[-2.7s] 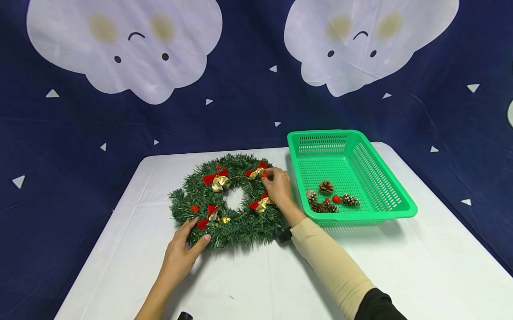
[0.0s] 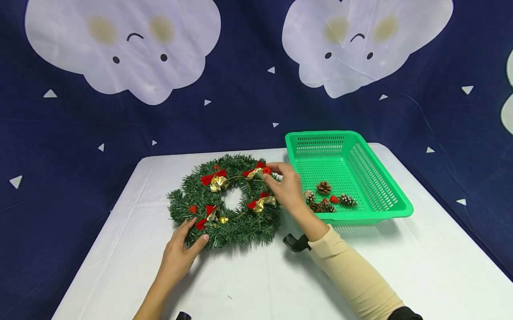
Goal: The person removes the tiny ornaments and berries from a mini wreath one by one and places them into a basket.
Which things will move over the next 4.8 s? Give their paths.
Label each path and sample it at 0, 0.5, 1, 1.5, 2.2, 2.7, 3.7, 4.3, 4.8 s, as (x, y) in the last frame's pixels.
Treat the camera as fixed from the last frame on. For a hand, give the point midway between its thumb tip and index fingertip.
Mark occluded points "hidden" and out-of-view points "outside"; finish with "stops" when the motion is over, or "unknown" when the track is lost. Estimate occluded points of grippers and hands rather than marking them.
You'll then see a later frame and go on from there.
red berry ornament: (267, 171) (283, 172) (303, 173) (314, 177) (327, 183) (334, 185) (343, 207) stops
right hand: (266, 171) (279, 172) (297, 172) (309, 177) (322, 183) (328, 185) (332, 187) (323, 184) (308, 181)

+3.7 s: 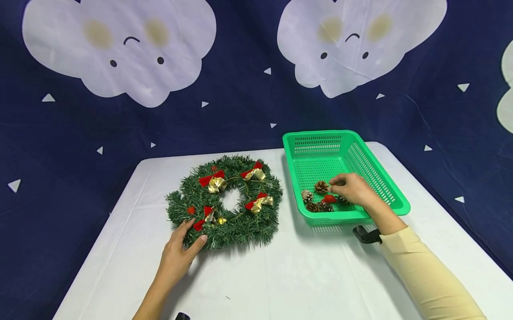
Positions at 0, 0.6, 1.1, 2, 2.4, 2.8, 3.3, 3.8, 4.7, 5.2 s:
right hand: (329, 187) (320, 184) (305, 180) (271, 181) (253, 183) (237, 188) (216, 196) (204, 202) (191, 206) (189, 208)

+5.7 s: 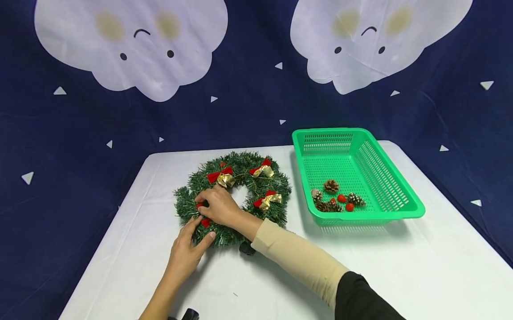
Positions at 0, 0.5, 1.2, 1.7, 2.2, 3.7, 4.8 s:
red berry ornament: (199, 205) (199, 205) (201, 201) (210, 197) (223, 193) (283, 177) (317, 175)
right hand: (197, 205) (197, 206) (199, 203) (207, 198) (221, 194) (282, 177) (315, 176)

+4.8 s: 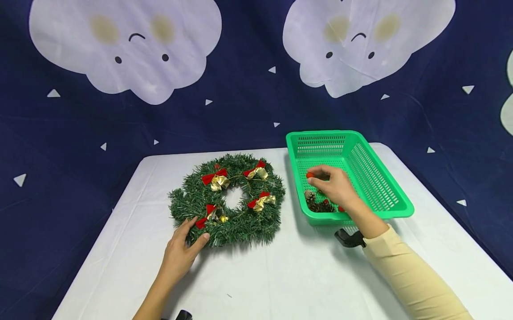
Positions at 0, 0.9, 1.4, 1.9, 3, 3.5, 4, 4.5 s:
red berry ornament: (309, 176) (321, 181) (326, 184) (329, 185) (317, 194) stops
right hand: (308, 176) (320, 183) (326, 186) (329, 188) (326, 181) (309, 177) (290, 171) (269, 165)

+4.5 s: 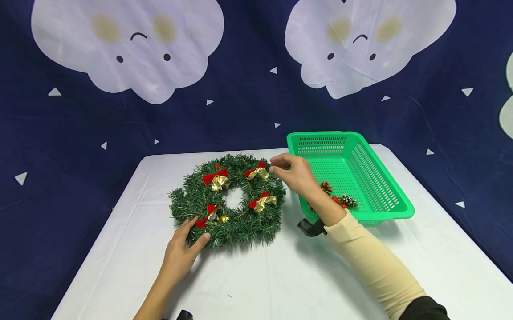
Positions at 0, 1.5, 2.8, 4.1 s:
right hand: (270, 166) (225, 157) (218, 159) (216, 166)

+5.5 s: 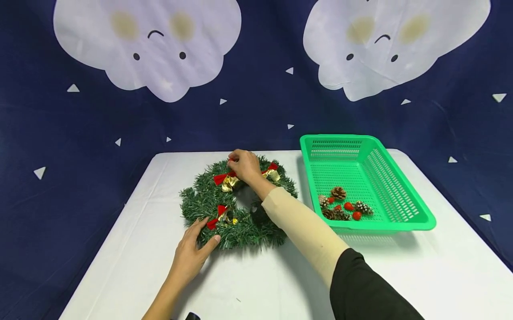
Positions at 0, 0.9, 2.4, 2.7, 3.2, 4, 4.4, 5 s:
small red berry ornament: (230, 160) (237, 159) (282, 169) (295, 171) (312, 173) (328, 178) (334, 181) (336, 187)
right hand: (229, 159) (235, 159) (282, 169) (295, 170) (311, 173) (328, 177) (333, 181) (335, 187)

